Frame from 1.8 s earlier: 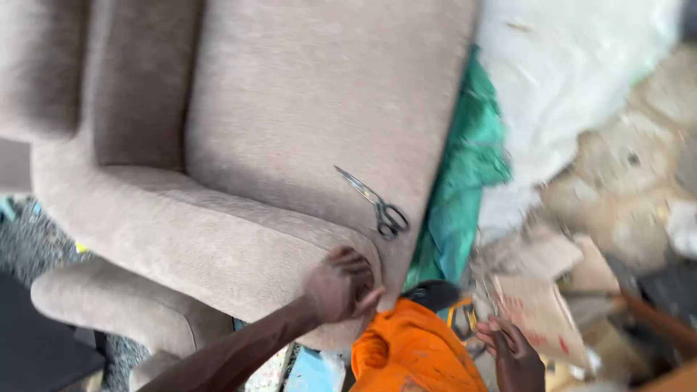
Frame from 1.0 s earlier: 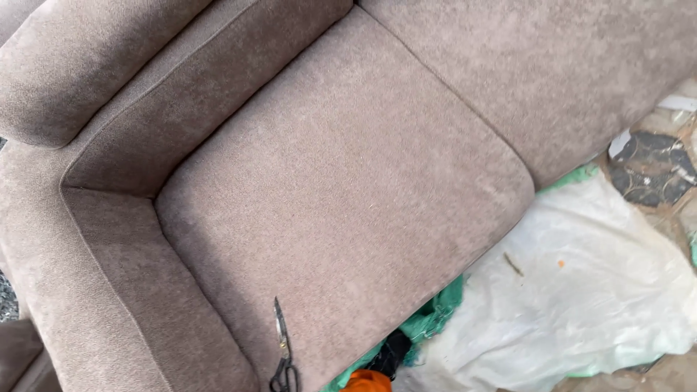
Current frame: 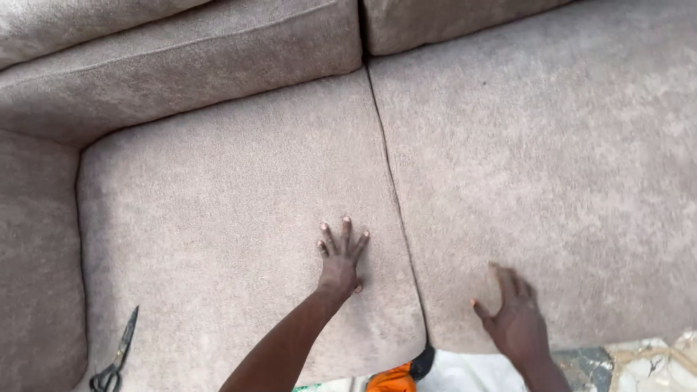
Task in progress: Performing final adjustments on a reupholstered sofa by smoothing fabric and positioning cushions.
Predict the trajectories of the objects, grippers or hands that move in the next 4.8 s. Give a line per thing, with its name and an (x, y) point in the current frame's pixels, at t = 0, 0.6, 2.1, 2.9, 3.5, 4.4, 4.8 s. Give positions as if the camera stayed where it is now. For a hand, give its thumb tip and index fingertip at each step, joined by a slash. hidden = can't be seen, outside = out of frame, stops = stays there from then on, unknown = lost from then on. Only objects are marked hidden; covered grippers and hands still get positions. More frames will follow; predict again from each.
left hand: (358, 286)/(368, 231) (366, 279)/(369, 231) (343, 270)/(368, 234) stops
right hand: (470, 300)/(490, 263) (471, 269)/(485, 207) (474, 266)/(487, 206) stops

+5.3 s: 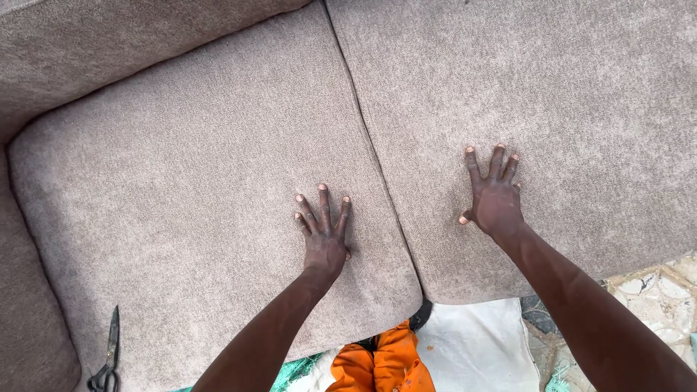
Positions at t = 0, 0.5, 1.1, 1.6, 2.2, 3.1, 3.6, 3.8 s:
left hand: (325, 241)/(347, 199) (361, 134)/(352, 101) (363, 115)/(356, 80) (362, 117)/(352, 86) (377, 161)/(369, 132) (378, 168)/(368, 141) (385, 201)/(379, 164) (390, 200)/(380, 165)
right hand: (464, 217)/(472, 153) (465, 215)/(472, 151) (465, 213)/(471, 148) (467, 211)/(472, 150) (467, 215)/(471, 152) (492, 272)/(533, 222) stops

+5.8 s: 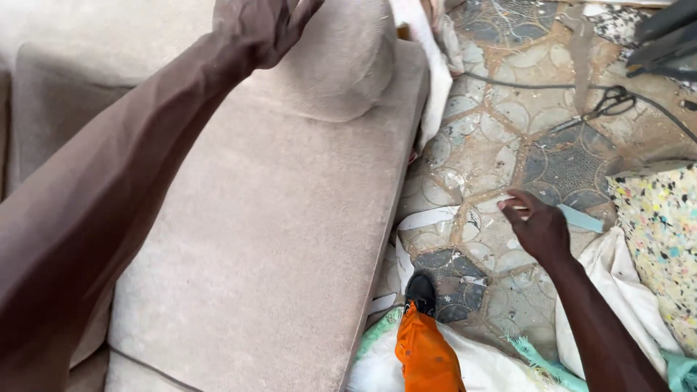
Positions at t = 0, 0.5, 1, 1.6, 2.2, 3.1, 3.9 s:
left hand: outside/(284, 28) outside outside outside outside outside (235, 77)/(232, 70)
right hand: (499, 208)/(503, 196) (427, 249)/(429, 237) outside (422, 43)/(437, 62) outside outside (89, 27)/outside

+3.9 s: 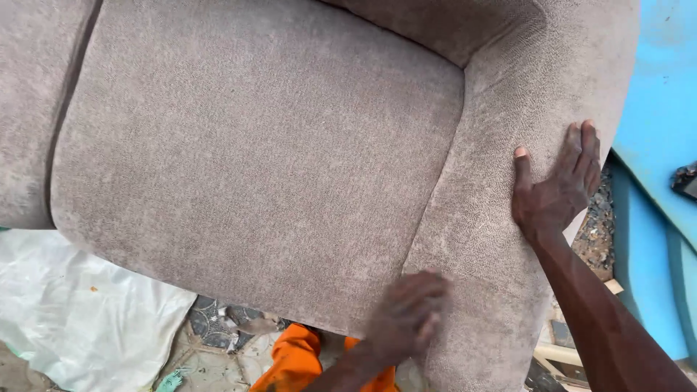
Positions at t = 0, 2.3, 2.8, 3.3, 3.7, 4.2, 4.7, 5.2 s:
left hand: (442, 314)/(449, 302) (158, 208)/(123, 171) (161, 209)/(122, 168) (156, 207)/(123, 171) (141, 166)/(126, 158) unknown

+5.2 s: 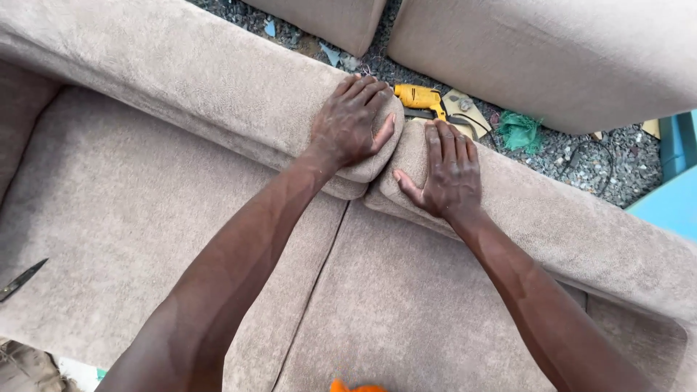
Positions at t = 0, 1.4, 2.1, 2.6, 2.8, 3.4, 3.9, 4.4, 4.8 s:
left hand: (398, 119)/(392, 96) (389, 116)/(382, 92) (381, 114)/(384, 98) (379, 115)/(385, 99) (384, 115)/(384, 96) stops

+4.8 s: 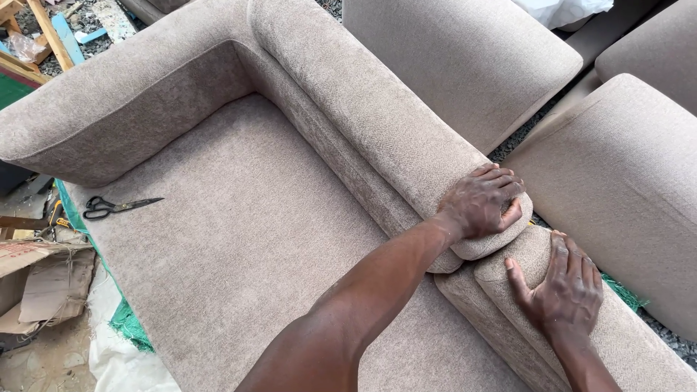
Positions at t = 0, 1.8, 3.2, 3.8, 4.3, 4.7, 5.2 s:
left hand: (520, 207)/(525, 186) (246, 366)/(241, 321) (183, 363)/(194, 350) outside outside outside (50, 324)/(51, 339)

